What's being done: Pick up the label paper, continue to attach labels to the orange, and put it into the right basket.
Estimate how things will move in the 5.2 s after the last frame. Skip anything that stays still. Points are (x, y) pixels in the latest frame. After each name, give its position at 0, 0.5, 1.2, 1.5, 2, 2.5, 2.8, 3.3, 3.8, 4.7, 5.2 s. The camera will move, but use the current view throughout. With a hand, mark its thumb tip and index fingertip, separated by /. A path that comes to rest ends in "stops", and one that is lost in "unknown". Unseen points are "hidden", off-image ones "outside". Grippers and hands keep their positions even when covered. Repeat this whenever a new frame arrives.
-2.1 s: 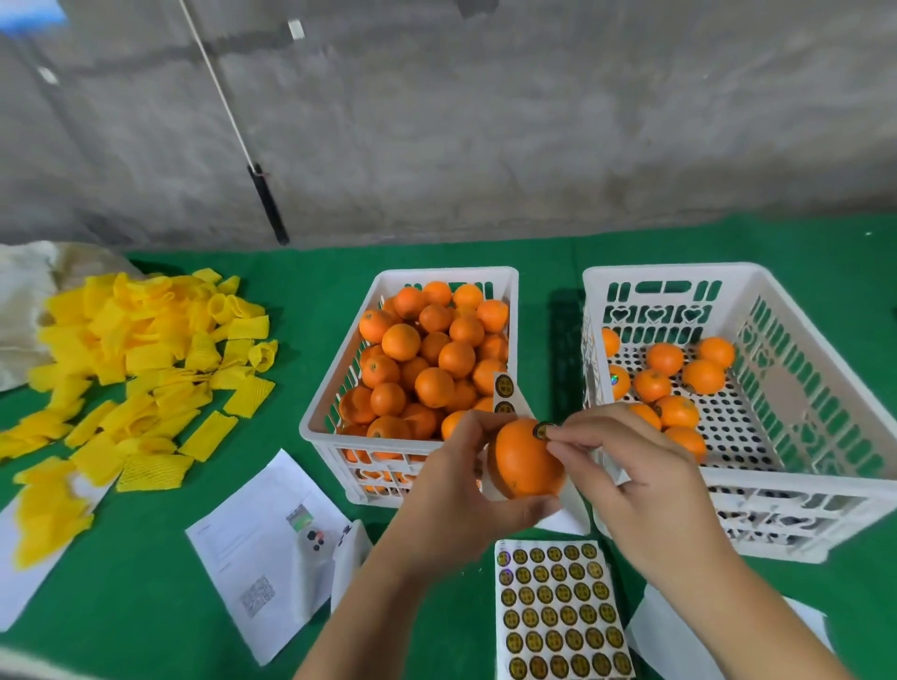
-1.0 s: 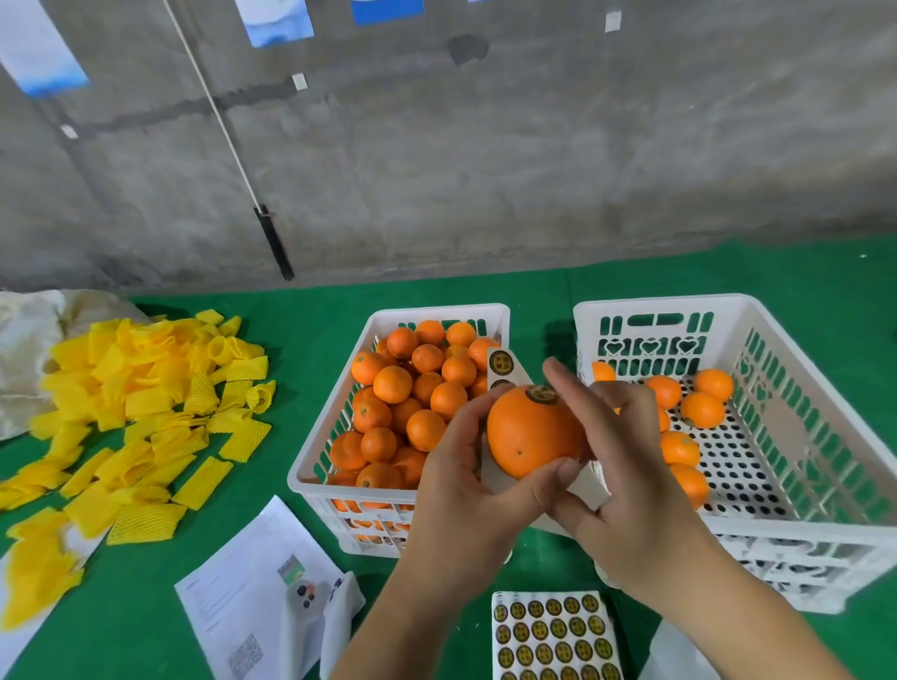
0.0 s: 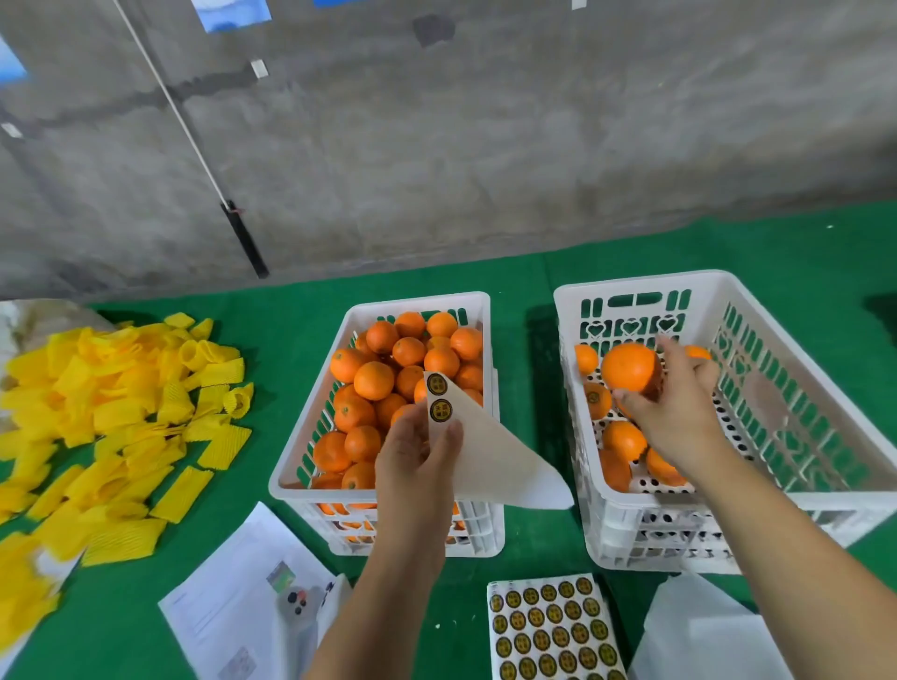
white label sheet with a few round stickers: (491, 456) (516, 454) (522, 436) (522, 440) (523, 435) (549, 414) (575, 365) (640, 387) (603, 386) (596, 334) (596, 371)
orange: (629, 367) (653, 370) stops
orange: (406, 418) (406, 418) (406, 418) (412, 420) (411, 414) (463, 408) (494, 362) (557, 403) (521, 400) (560, 419) (567, 430)
round gold and black sticker: (436, 383) (465, 390) (463, 397) (468, 393) (470, 385) (492, 355) (489, 286) (580, 269) (661, 220) (548, 393) (551, 422)
round gold and black sticker: (440, 409) (467, 413) (469, 407) (469, 411) (470, 403) (490, 373) (490, 314) (562, 315) (517, 321) hidden hidden
round gold and black sticker: hidden hidden (525, 397) (526, 392) (529, 387) (559, 338) (589, 287) (606, 295) (636, 310) hidden hidden
round gold and black sticker: hidden hidden (528, 412) (525, 408) (528, 402) (563, 383) (593, 319) (602, 330) (617, 349) hidden hidden
left hand: (448, 418)/(441, 398) (477, 425)/(485, 413) (421, 455)/(413, 416) (429, 456)/(419, 401) (428, 430)/(389, 389) (469, 418)/(461, 381) (527, 392)/(476, 327) (593, 465)/(505, 298) (577, 474)/(462, 289) (643, 472)/(545, 307) (628, 476)/(581, 357)
right hand: (613, 394)/(656, 331) (545, 432)/(535, 446) (553, 434)/(561, 445) (549, 437)/(540, 426) (552, 434)/(546, 427) (587, 424)/(576, 401) (633, 378)/(630, 341) (589, 282)/(559, 232) (692, 218)/(658, 194) (556, 484)/(544, 348) (588, 466)/(546, 402)

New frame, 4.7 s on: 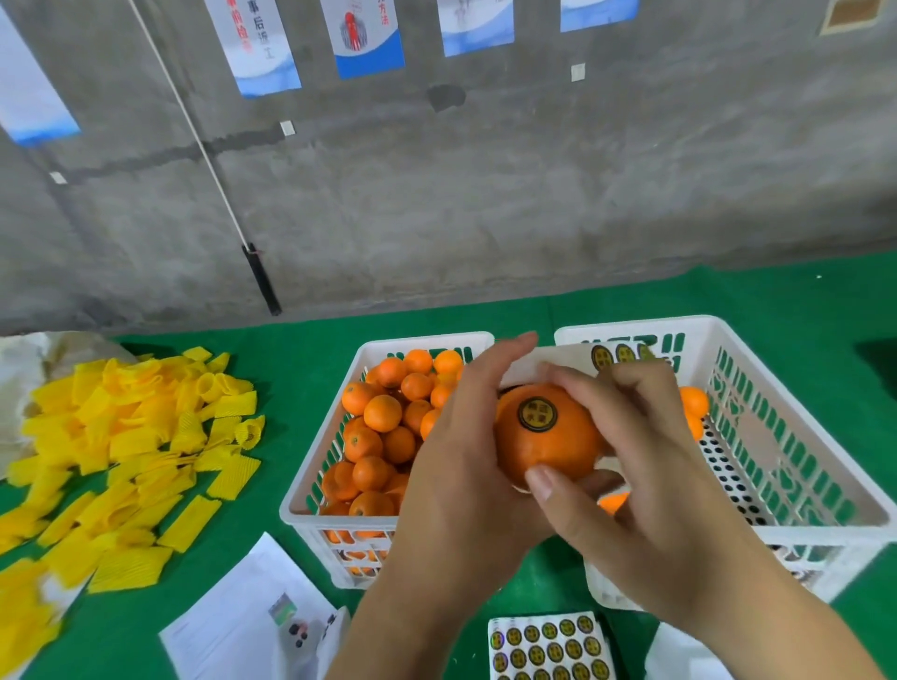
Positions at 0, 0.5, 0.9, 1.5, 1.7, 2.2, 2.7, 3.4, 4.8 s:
white label sheet with a few round stickers: (575, 365) (580, 398) (549, 408) (531, 472) (525, 515) (509, 471) (509, 473) (516, 458) (551, 536)
orange: (547, 436) (555, 453) (573, 456) (604, 412) (610, 403) stops
orange: (383, 412) (383, 412) (383, 412) (383, 412) (383, 412) (383, 412) (386, 404) (456, 448) (509, 506)
round gold and black sticker: (537, 414) (540, 446) (579, 430) (599, 410) (604, 405) (614, 396) stops
round gold and black sticker: hidden hidden (509, 430) (471, 472) (458, 480) (459, 445) (460, 447) (470, 423) hidden
round gold and black sticker: hidden hidden (562, 378) (521, 434) (519, 451) (512, 423) (507, 425) (522, 410) hidden
round gold and black sticker: hidden hidden (575, 397) (530, 452) (523, 471) (514, 441) (509, 442) (522, 427) hidden
left hand: (615, 480)/(533, 343) (609, 491)/(567, 386) (569, 477)/(514, 386) (483, 468)/(475, 435) (466, 477)/(468, 443) (435, 453)/(426, 426) (383, 438)/(397, 401) (476, 443)/(473, 437) (524, 545)/(515, 467)
right hand: (541, 486)/(533, 376) (570, 476)/(536, 423) (588, 435)/(571, 410) (590, 421)/(584, 414) (577, 430)/(554, 450) (547, 454)/(572, 482) (543, 453)/(565, 479) (553, 444)/(564, 473) (530, 477)/(514, 460)

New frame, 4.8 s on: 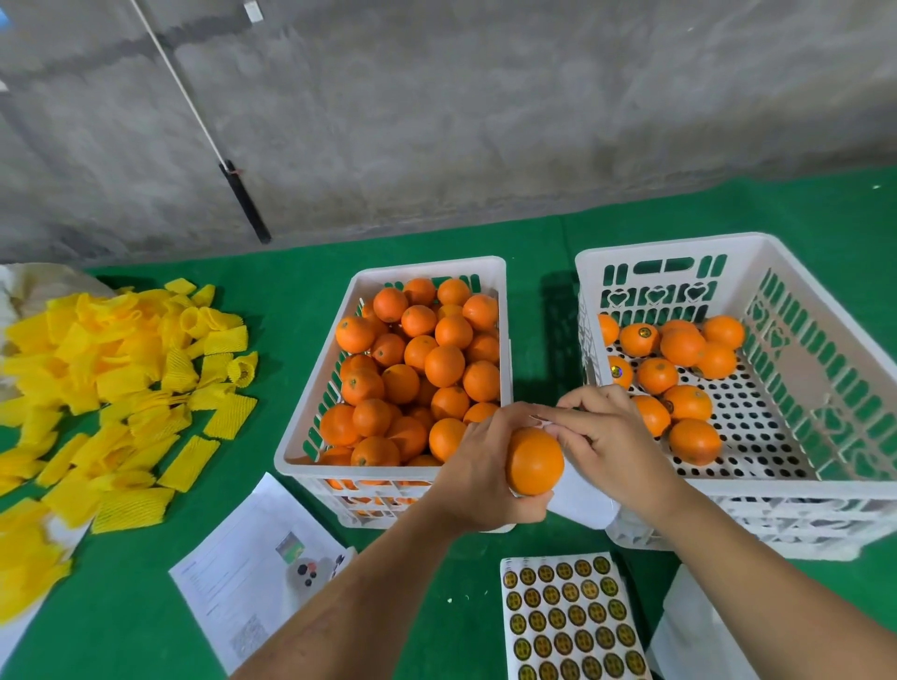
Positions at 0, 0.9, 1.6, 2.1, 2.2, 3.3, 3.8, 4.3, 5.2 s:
white label sheet with a few round stickers: (576, 488) (577, 486) (577, 470) (568, 486) (569, 487) (560, 490) (564, 497) (553, 432) (527, 389)
orange: (533, 461) (536, 465) (535, 453) (537, 439) (534, 437) (532, 428) (530, 427) (634, 361) (717, 478)
round gold and black sticker: hidden hidden (564, 399) (550, 415) (547, 419) (540, 407) (542, 404) hidden hidden
round gold and black sticker: hidden hidden hidden hidden hidden hidden hidden (580, 396) (528, 335)
round gold and black sticker: hidden hidden hidden hidden hidden hidden hidden (571, 413) (530, 355)
left hand: (544, 497)/(536, 413) (541, 503)/(535, 418) (552, 494)/(532, 399) (566, 474)/(524, 384) (564, 474)/(527, 384) (554, 441)/(527, 386) (552, 431)/(520, 384) (524, 426)/(516, 401) (422, 405)/(417, 386)
right hand: (553, 424)/(534, 404) (551, 431)/(537, 421) (577, 396)/(567, 398) (570, 422)/(562, 412) (562, 430)/(553, 416) (552, 459)/(543, 396) (534, 474)/(540, 394) (612, 377)/(655, 344) (580, 393)/(584, 418)

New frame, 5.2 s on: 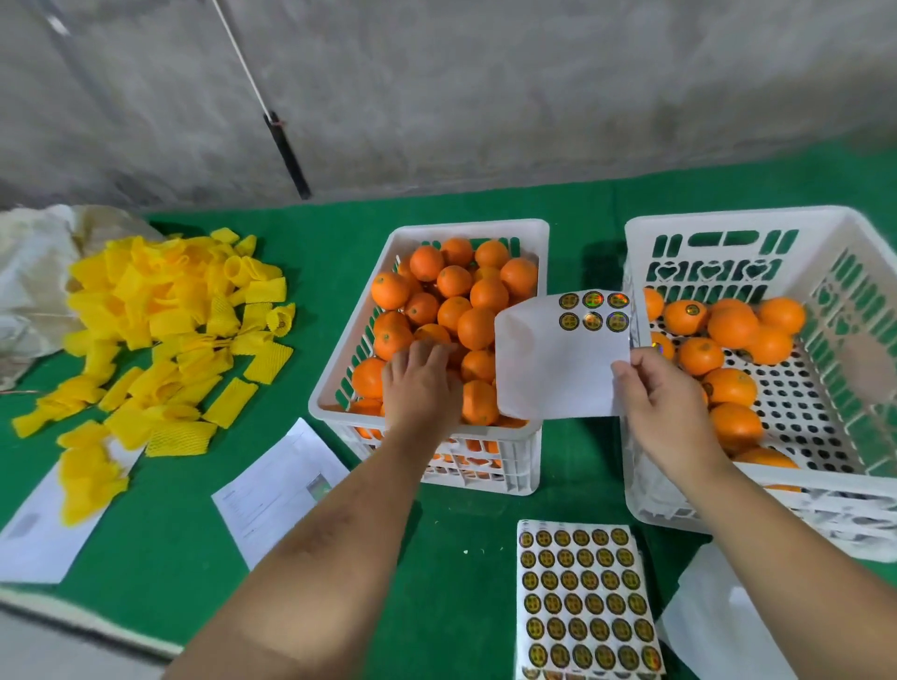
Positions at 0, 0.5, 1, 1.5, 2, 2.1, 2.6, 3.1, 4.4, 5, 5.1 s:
white label sheet with a few round stickers: (563, 356) (552, 366) (492, 351) (349, 378) (286, 369) (283, 361) (277, 247) outside (285, 45) (421, 241) (455, 268)
orange: (432, 341) (420, 365) (386, 303) (310, 302) (239, 313) (241, 285) (223, 235) (165, 180) (337, 161) hidden hidden
round gold and black sticker: (569, 300) (553, 312) (488, 278) (372, 225) (300, 216) (303, 192) (364, 41) (125, 89) (328, 81) hidden hidden
round gold and black sticker: (569, 321) (556, 332) (494, 305) (383, 266) (302, 278) (311, 241) (267, 152) (144, 39) (271, 45) (408, 199) (432, 215)
left hand: (454, 365)/(450, 345) (437, 377)/(407, 344) (374, 284)/(418, 255) (343, 342)/(349, 273) (244, 385)/(309, 270) (262, 355)/(300, 240) (258, 303)/(232, 135) (230, 258)/(114, 58) (363, 277)/(151, 24) (386, 244)/(364, 169) (379, 242)/(368, 187)
right hand: (619, 365)/(621, 390) (610, 367)/(612, 391) (569, 340)/(540, 357) (404, 279)/(424, 231) (380, 256)/(403, 222) (351, 253)/(387, 191) (378, 56)/(340, 18) (174, 134)/(108, 84) (309, 222)/(312, 57) (582, 269)/(637, 242) (536, 267)/(533, 265)

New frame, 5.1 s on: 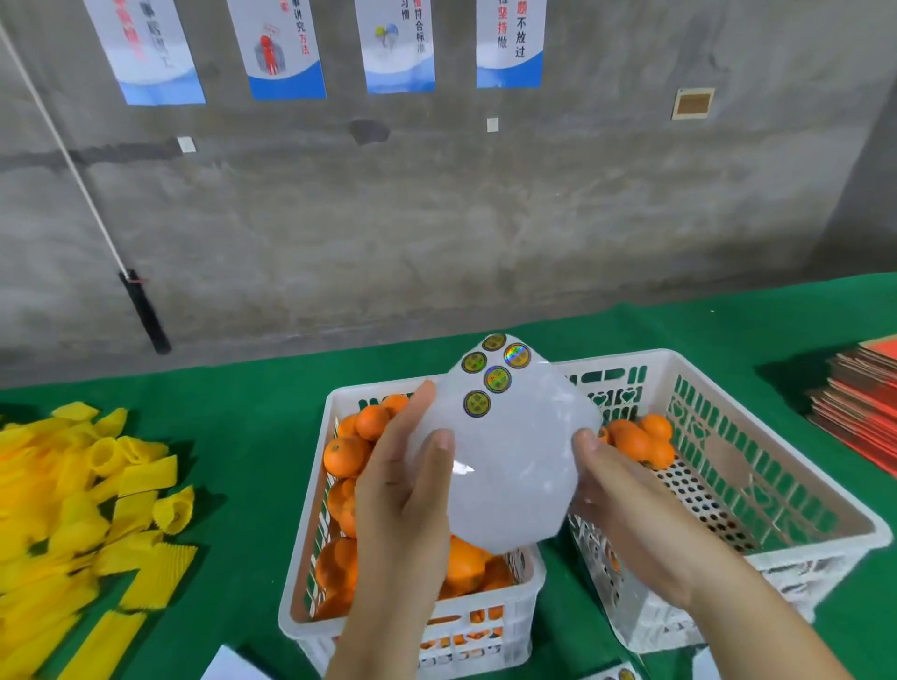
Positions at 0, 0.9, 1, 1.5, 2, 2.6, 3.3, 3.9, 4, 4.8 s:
white label sheet with a few round stickers: (505, 446) (501, 459) (493, 465) (490, 468) (541, 457) (549, 435) (586, 511) (592, 434) (591, 434) (634, 433)
orange: (346, 456) (348, 446) (349, 445) (366, 436) (415, 488) (460, 541) (511, 562) (551, 517) (554, 514) (534, 530)
round gold and black sticker: (476, 404) (468, 422) (460, 431) (454, 441) (498, 447) (523, 473) hidden hidden hidden (573, 467)
left hand: (442, 433)/(432, 389) (369, 462)/(370, 430) (349, 478)/(361, 431) (379, 441)/(365, 413) (444, 522)/(432, 427) (523, 625)/(466, 445) (612, 665)/(520, 400) (630, 608)/(545, 375) (632, 598)/(550, 369) (634, 629)/(524, 370)
right hand: (577, 439)/(542, 430) (539, 468)/(533, 442) (525, 475)/(522, 455) (523, 480)/(522, 451) (587, 456)/(573, 432) (535, 488)/(526, 434) (576, 510)/(544, 439) (607, 453)/(553, 393) (607, 445)/(554, 389) (610, 479)/(585, 454)

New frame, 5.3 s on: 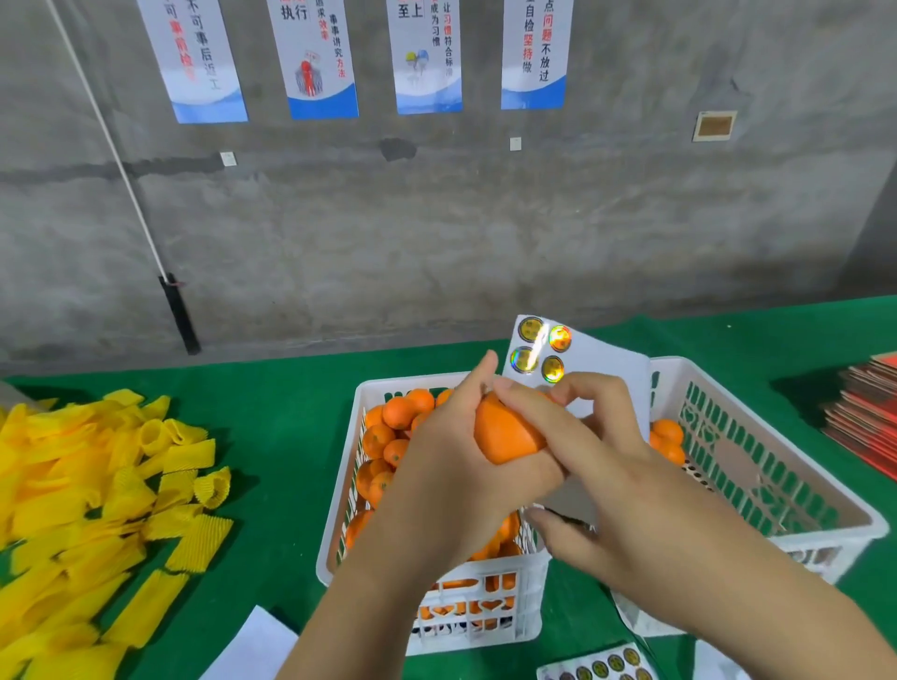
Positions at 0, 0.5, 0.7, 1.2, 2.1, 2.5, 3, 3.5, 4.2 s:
white label sheet with a few round stickers: (586, 386) (537, 380) (501, 405) (484, 459) (481, 499) (560, 515) (589, 518) (588, 525) (560, 501)
orange: (510, 428) (532, 456) (524, 482) (596, 497) (637, 485) (648, 481) (648, 481) (648, 481) hidden
orange: hidden hidden hidden hidden (425, 480) (425, 480) (425, 480) (403, 503) (493, 524)
round gold and black sticker: (554, 398) (534, 407) (516, 438) hidden hidden hidden hidden hidden hidden
left hand: (560, 461)/(503, 342) (492, 420)/(514, 402) (496, 437)/(513, 429) (438, 475)/(452, 478) (454, 493)/(467, 483) (520, 484)/(538, 480) (504, 489)/(503, 475) (417, 522)/(395, 483) (507, 549)/(483, 463)
right hand: (532, 521)/(500, 395) (518, 527)/(526, 394) (518, 552)/(505, 430) (588, 539)/(583, 463) (607, 499)/(626, 471) (601, 500)/(583, 514) (612, 500)/(627, 540) (611, 505)/(606, 514) (583, 488)/(562, 511)

